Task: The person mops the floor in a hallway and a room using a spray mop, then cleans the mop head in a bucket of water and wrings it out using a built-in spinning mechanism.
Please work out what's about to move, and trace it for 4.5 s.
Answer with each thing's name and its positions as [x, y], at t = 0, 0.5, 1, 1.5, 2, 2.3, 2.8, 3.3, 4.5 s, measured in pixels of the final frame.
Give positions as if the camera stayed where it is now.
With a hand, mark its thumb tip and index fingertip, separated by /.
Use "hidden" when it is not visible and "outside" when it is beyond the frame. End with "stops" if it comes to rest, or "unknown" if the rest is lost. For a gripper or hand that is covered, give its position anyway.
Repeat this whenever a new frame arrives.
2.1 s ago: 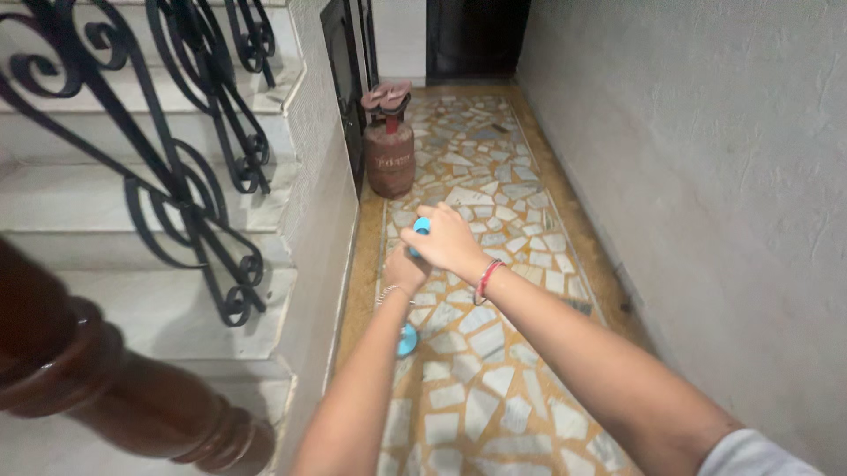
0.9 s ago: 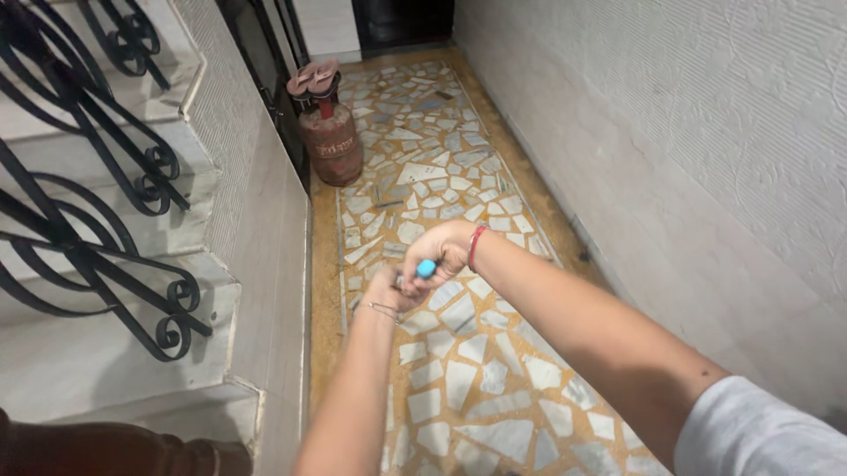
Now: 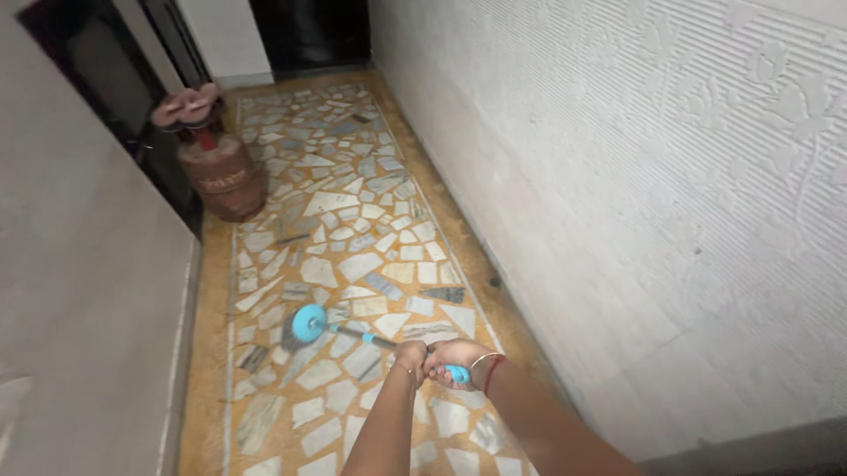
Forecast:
turquoise spin mop with metal pole: [384, 344] [518, 320] [515, 300] [464, 305] [442, 340] [433, 346] [437, 345] [521, 322] outside
left hand: [421, 346]/[428, 346] [537, 334]/[543, 346] [530, 293]/[545, 301] [472, 246]/[483, 251] [461, 320]/[445, 295] [428, 299]/[442, 281] [461, 334]/[459, 324] [541, 318]/[539, 320] outside
right hand: [426, 372]/[425, 364] [529, 359]/[526, 361] [531, 324]/[535, 326] [478, 249]/[480, 243] [420, 301]/[427, 324] [416, 316]/[435, 340] [424, 319]/[428, 336] [565, 292]/[560, 323] outside

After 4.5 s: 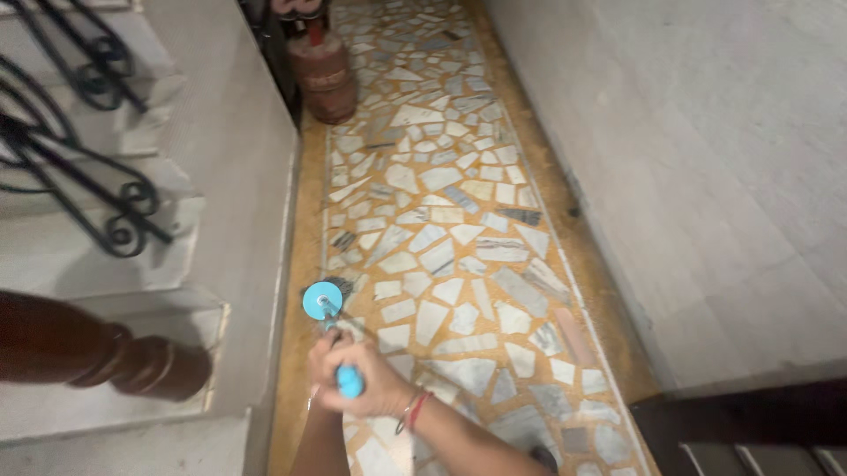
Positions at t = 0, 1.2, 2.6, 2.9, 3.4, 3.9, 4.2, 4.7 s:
turquoise spin mop with metal pole: [333, 336] [669, 307] [210, 434] [290, 381] [546, 293] [700, 291] [689, 269] [691, 272]
dark wooden door with mesh panels: [754, 434] [754, 434] [754, 434] [754, 434] [754, 434] [754, 434] outside outside
left hand: [354, 347]/[349, 350] [674, 312]/[662, 298] [244, 392]/[231, 388] [328, 351]/[315, 342] [546, 289]/[537, 292] [702, 303]/[686, 294] [701, 282]/[688, 277] [700, 284]/[688, 281]
right hand: [317, 391]/[338, 390] [673, 313]/[679, 325] outside [250, 374]/[274, 387] [572, 241]/[577, 265] [794, 225]/[794, 251] outside outside

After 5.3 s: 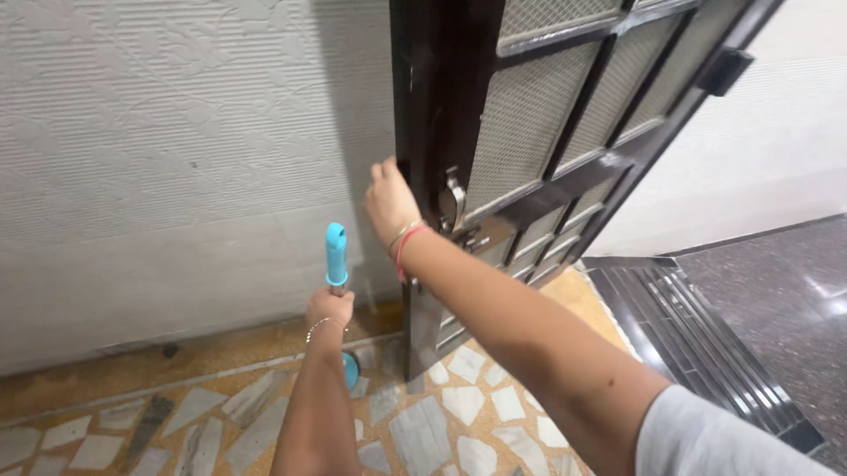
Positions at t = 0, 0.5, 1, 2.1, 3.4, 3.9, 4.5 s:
turquoise spin mop with metal pole: [339, 297] [400, 284] [528, 254] [724, 259] [615, 298] [596, 290] [446, 353]
dark wooden door with mesh panels: [543, 185] [612, 194] [781, 240] [809, 220] stops
left hand: [349, 293]/[341, 295] [418, 272]/[403, 276] [543, 258]/[527, 258] [708, 281]/[688, 270] [626, 307]/[616, 311] [595, 301]/[598, 303] [456, 355]/[457, 359]
right hand: [381, 213]/[386, 198] [498, 293]/[496, 285] [763, 353]/[765, 312] [827, 199]/[777, 251] [696, 347]/[687, 325] [646, 331]/[640, 318] [492, 422]/[480, 396]

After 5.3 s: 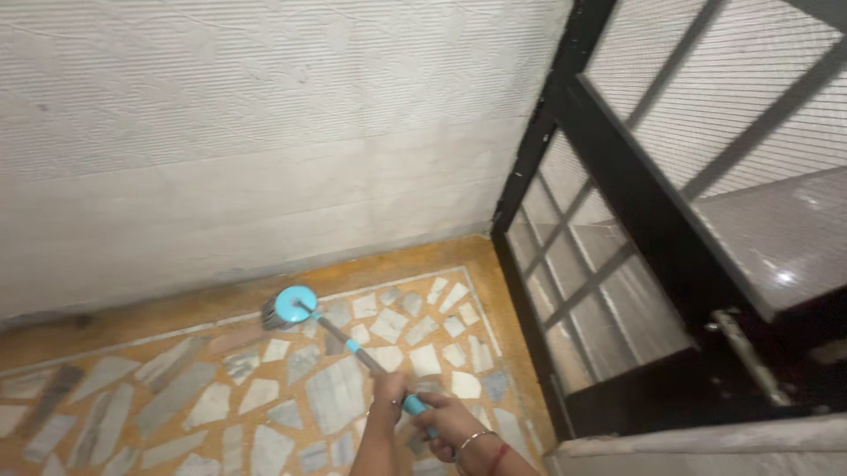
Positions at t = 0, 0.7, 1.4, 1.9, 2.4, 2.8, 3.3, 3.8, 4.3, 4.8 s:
turquoise spin mop with metal pole: [367, 361] [511, 342] [321, 427] outside [397, 414] [516, 370] [443, 332] [430, 267] [429, 265] [399, 250]
dark wooden door with mesh panels: [668, 225] [668, 225] [668, 225] [668, 225] [668, 225] [668, 225] [668, 225] [675, 182] [638, 192] [575, 176]
left hand: [402, 372]/[391, 368] [522, 361]/[516, 357] [344, 424]/[343, 424] outside [424, 411]/[411, 414] [515, 386]/[519, 393] [438, 334]/[439, 338] [421, 253]/[427, 258] [420, 239]/[426, 250] [373, 186]/[400, 212]
right hand: [418, 422]/[414, 395] [521, 411]/[518, 379] outside/[347, 460] outside outside [522, 429]/[524, 425] [622, 279]/[693, 259] [732, 237]/[762, 238] [602, 242]/[615, 241] [559, 193]/[598, 152]

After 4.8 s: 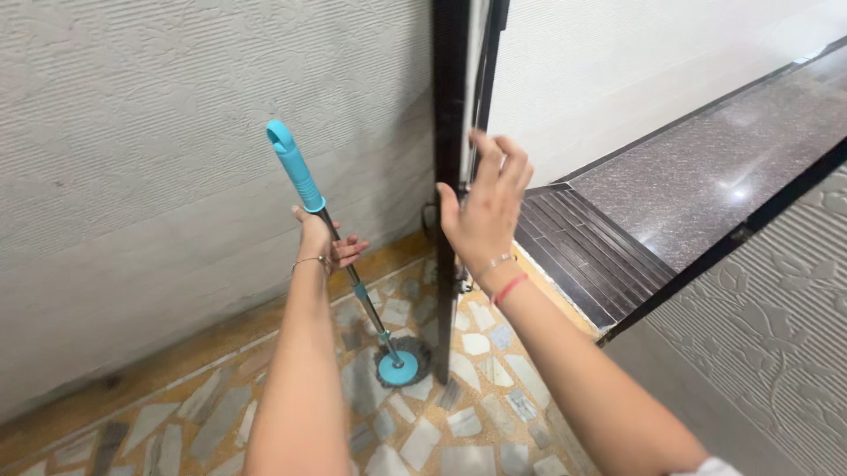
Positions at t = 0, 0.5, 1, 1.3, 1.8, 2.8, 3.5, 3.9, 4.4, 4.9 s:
turquoise spin mop with metal pole: [344, 262] [276, 309] [200, 379] outside outside hidden hidden hidden hidden hidden
dark wooden door with mesh panels: [463, 165] [416, 162] [404, 163] [368, 165] [349, 361] hidden hidden hidden hidden hidden
left hand: [304, 208]/[338, 226] [211, 281]/[240, 279] [100, 370]/[170, 382] outside/[86, 469] unknown
right hand: [448, 185]/[465, 143] [337, 164]/[366, 101] [270, 172]/[289, 108] [205, 215]/[223, 138] outside unknown

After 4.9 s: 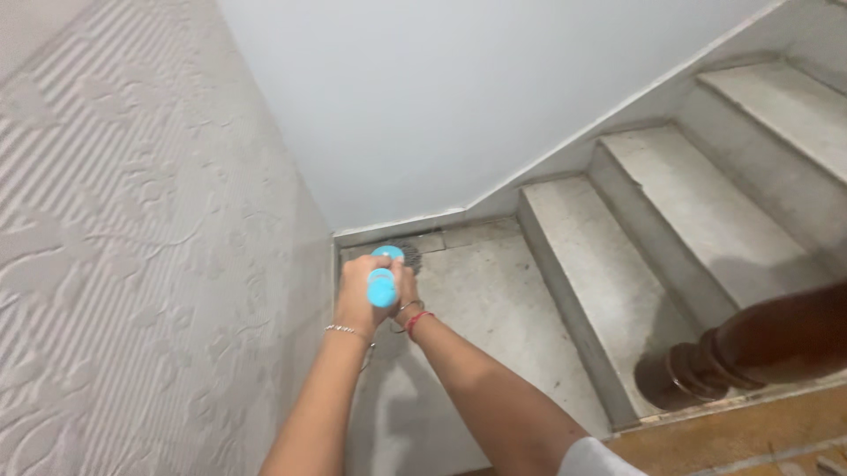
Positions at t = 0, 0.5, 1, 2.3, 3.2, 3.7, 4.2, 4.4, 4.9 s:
turquoise spin mop with metal pole: [384, 274] [342, 314] [489, 276] [374, 461] [629, 441] outside outside outside outside
left hand: [400, 261]/[392, 274] [352, 312]/[345, 305] [509, 282]/[503, 273] outside/[383, 475] outside/[648, 467] outside outside outside outside
right hand: [398, 256]/[383, 282] [339, 317]/[336, 310] [482, 281]/[487, 278] [374, 456]/[368, 440] [604, 439]/[602, 418] outside outside outside outside

